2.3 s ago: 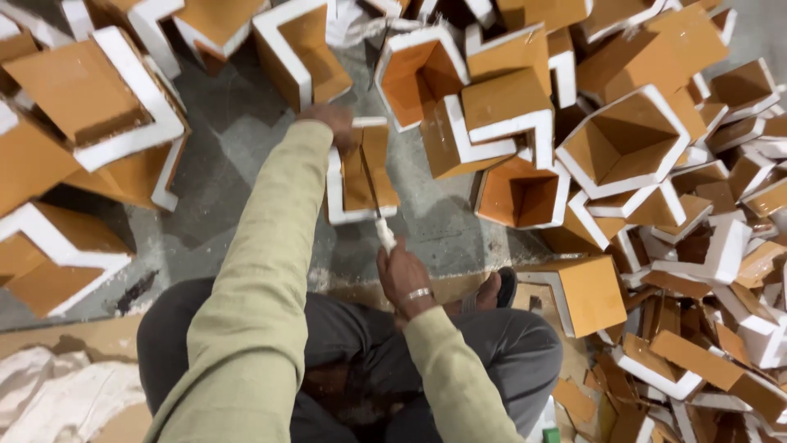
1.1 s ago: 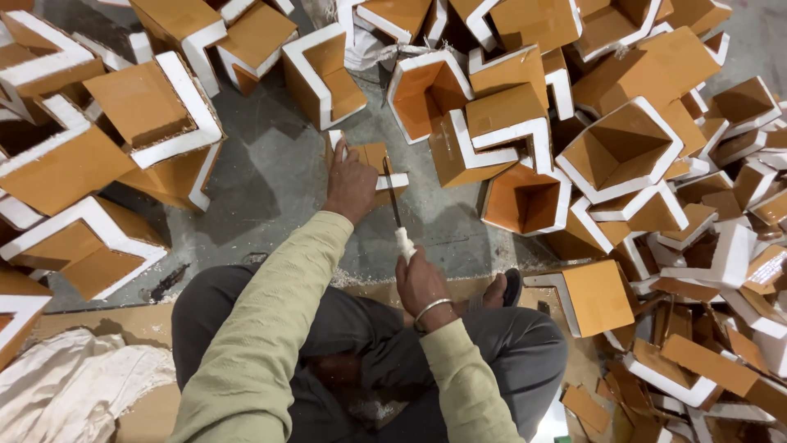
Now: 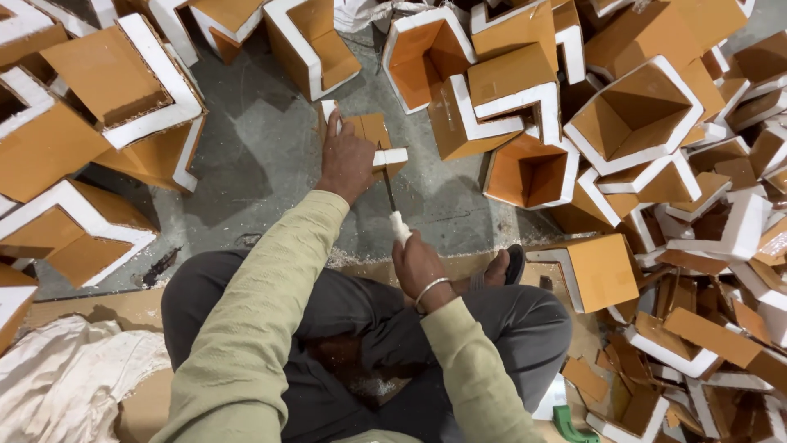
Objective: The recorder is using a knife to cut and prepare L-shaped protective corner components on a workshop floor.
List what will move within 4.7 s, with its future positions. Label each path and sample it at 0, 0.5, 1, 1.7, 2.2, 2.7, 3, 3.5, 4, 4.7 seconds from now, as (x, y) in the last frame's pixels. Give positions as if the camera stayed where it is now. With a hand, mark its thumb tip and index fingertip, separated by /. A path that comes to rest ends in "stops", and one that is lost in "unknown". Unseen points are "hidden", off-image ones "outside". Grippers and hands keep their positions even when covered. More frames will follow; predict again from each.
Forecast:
knife with white handle: (392, 207) (393, 207) (390, 208) (399, 210) (395, 214) (394, 216) (388, 196) (384, 184) (451, 196) (751, 255)
tan cardboard and foam corner piece: (363, 141) (366, 140) (368, 141) (363, 164) (361, 162) (362, 151) (363, 145) (363, 144) (361, 164) (357, 184)
left hand: (374, 173)/(365, 161) (370, 171)/(370, 157) (371, 170)/(368, 161) (371, 181)/(356, 151) (424, 155)/(386, 136) (414, 122)/(382, 119) (412, 118)/(379, 120) (410, 118)/(377, 124) (413, 144)/(378, 133) (407, 166)/(376, 148)
right hand: (395, 239)/(408, 241) (397, 239)/(409, 235) (395, 240)/(409, 234) (407, 244)/(425, 243) (404, 239)/(416, 246) (401, 253)/(414, 255) (396, 229)/(407, 233) (392, 214)/(399, 217) (437, 247)/(450, 242) (719, 300)/(721, 300)

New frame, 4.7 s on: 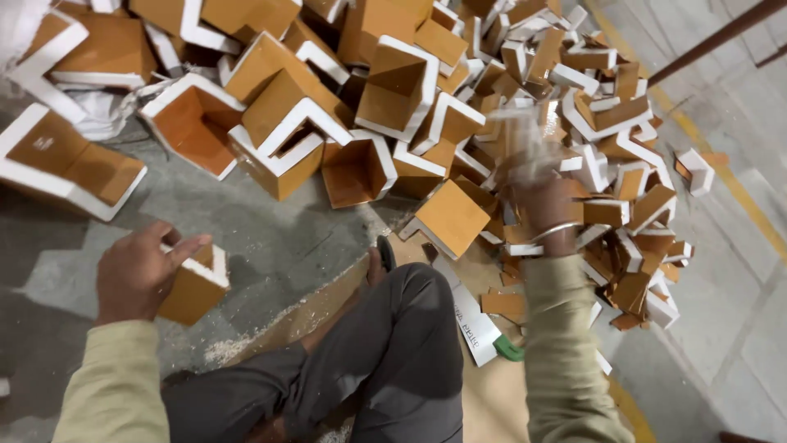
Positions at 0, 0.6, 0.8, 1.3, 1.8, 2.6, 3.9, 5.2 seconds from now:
knife with white handle: (523, 141) (399, 156) (314, 173) (282, 252) (281, 240) (200, 269) (162, 242) (216, 268)
tan cardboard and foam corner piece: (191, 281) (25, 253) outside outside hidden hidden hidden hidden
tan cardboard and foam corner piece: (71, 162) (71, 162) (71, 162) (71, 162) (152, 241) (203, 259) (208, 255) (219, 256)
left hand: (207, 244)/(171, 244) outside outside (64, 223)/(25, 206) (171, 296)/(154, 289) (156, 263)/(139, 252) (156, 262)/(147, 255) (168, 262)/(156, 252)
right hand: (526, 186)/(527, 185) (386, 214)/(404, 196) (319, 231)/(325, 215) (314, 277)/(314, 251) (311, 268)/(318, 244) (229, 302)/(244, 284) (192, 278)/(210, 269) (243, 300)/(259, 290)

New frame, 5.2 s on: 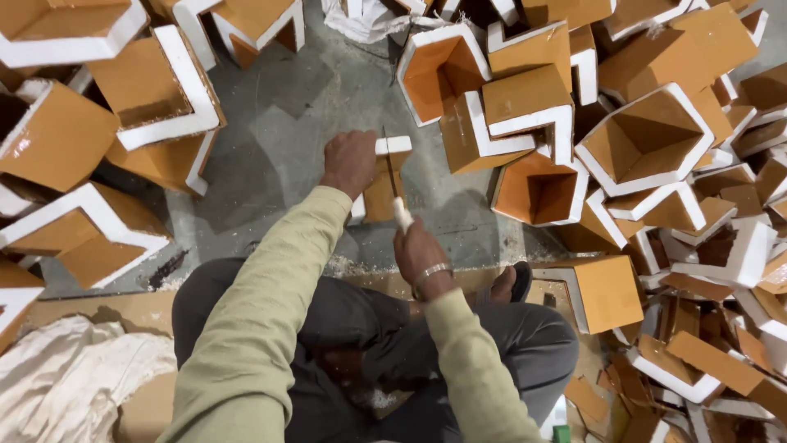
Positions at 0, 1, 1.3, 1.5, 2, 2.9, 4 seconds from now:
knife with white handle: (396, 191) (392, 172) (402, 205) (390, 166) (391, 175) (398, 208) (385, 192)
tan cardboard and foam corner piece: (379, 178) (383, 179) (386, 182) (384, 176) (386, 179) (386, 181) (368, 135)
left hand: (370, 163)/(369, 149) (374, 160)/(377, 149) (375, 158)/(376, 148) (376, 164)/(377, 150) (378, 163)/(379, 148) (381, 165)/(381, 148) (343, 98)/(335, 79)
right hand: (399, 230)/(411, 230) (395, 208)/(405, 202) (405, 234)/(417, 232) (399, 203)/(404, 206) (399, 209)/(404, 204) (400, 242)/(413, 243) (387, 224)/(402, 224)

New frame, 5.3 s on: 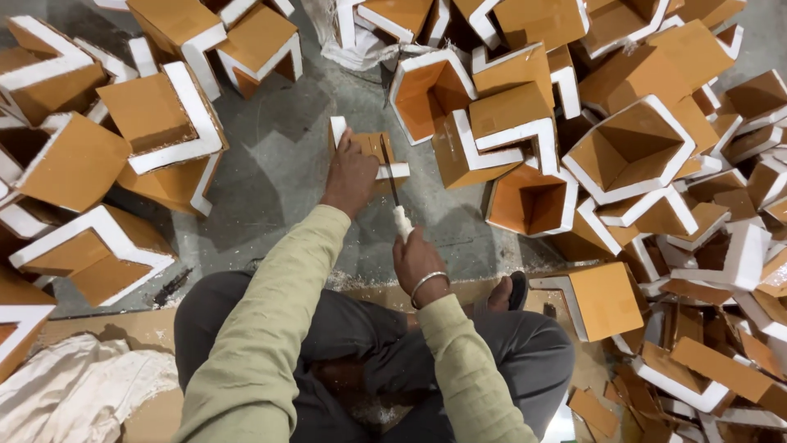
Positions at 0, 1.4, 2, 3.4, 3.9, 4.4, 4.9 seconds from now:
knife with white handle: (396, 199) (394, 199) (388, 176) (390, 209) (398, 217) stops
tan cardboard and foam corner piece: (366, 155) (365, 151) (368, 151) (373, 151) (378, 193) (376, 187) (371, 179)
left hand: (370, 176)/(370, 171) (371, 167)/(370, 162) (387, 178)/(378, 165) (376, 177)/(377, 165) (380, 205)/(365, 173) (424, 176)/(390, 159) (421, 165)/(384, 150)
right hand: (397, 238)/(412, 239) (398, 234)/(409, 235) (393, 215)/(401, 218) (392, 236)/(402, 235) (401, 243)/(415, 237) (403, 250)/(416, 253) (406, 252)/(417, 254)

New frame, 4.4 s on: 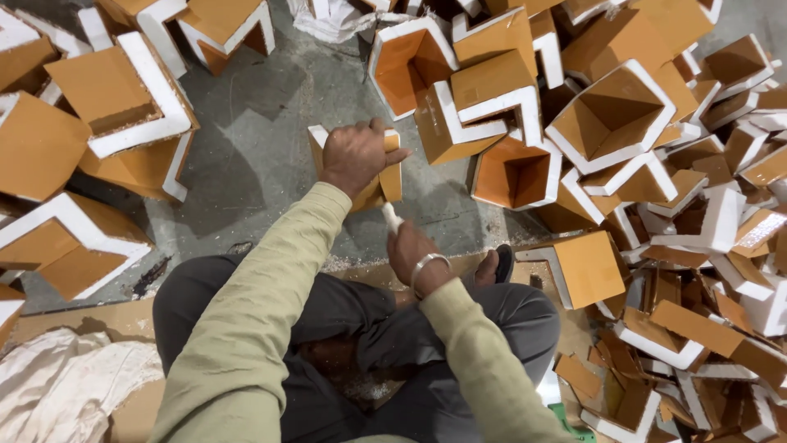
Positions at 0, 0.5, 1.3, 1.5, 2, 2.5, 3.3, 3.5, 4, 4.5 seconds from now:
knife with white handle: (386, 204) (384, 206) (380, 223) (369, 222) (344, 237) (361, 225) (358, 218) (365, 226) (365, 215) (388, 181)
tan cardboard and foam corner piece: (359, 169) (353, 161) (348, 155) (334, 160) (551, 188) outside hidden hidden hidden hidden
foam corner piece with dark orange lining: (412, 68) (412, 68) (412, 68) (412, 68) (412, 68) (412, 68) (412, 68) (412, 68) (366, 97) (348, 182)
left hand: (410, 156)/(372, 138) (405, 144)/(365, 129) (379, 128)/(354, 112) (373, 138)/(335, 119) (607, 197)/(568, 140) outside (348, 99)/(342, 64) (403, 92)/(404, 56) (340, 72)/(349, 71) (346, 162)/(346, 118)
right hand: (390, 234)/(403, 237) (392, 235)/(404, 237) (395, 252)/(403, 250) (362, 262)/(381, 239) (355, 261)/(359, 251) (375, 255)/(385, 251) (372, 251)/(384, 245) (371, 250)/(383, 244) (379, 251)/(390, 241) (391, 219)/(406, 208)

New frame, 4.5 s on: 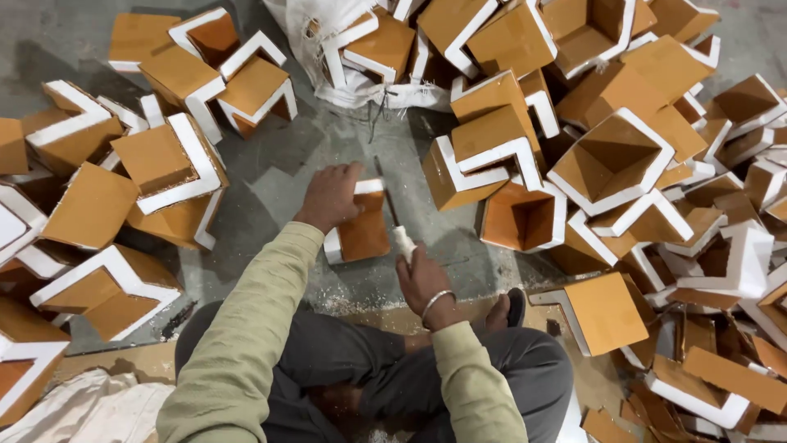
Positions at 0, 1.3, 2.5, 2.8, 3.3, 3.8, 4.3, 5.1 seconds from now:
knife with white handle: (396, 221) (367, 189) (375, 211) (371, 202) (371, 207) (384, 250) (376, 234) (388, 243)
foam corner piece with dark orange lining: (358, 221) (356, 215) (360, 215) (360, 214) (361, 215) (365, 218) (356, 197) (360, 194)
left hand: (359, 205)/(359, 168) (347, 197)/(349, 187) (351, 197)/(354, 187) (355, 200)/(357, 189) (354, 197)/(355, 190) (358, 210)/(354, 187) (357, 177)/(348, 167) (354, 177)/(341, 160)
right hand: (400, 256)/(415, 246) (372, 223)/(383, 224) (382, 246)/(392, 241) (380, 229)/(383, 230) (383, 236)/(385, 235) (387, 278)/(404, 269) (380, 259)/(394, 255) (398, 276)/(413, 273)

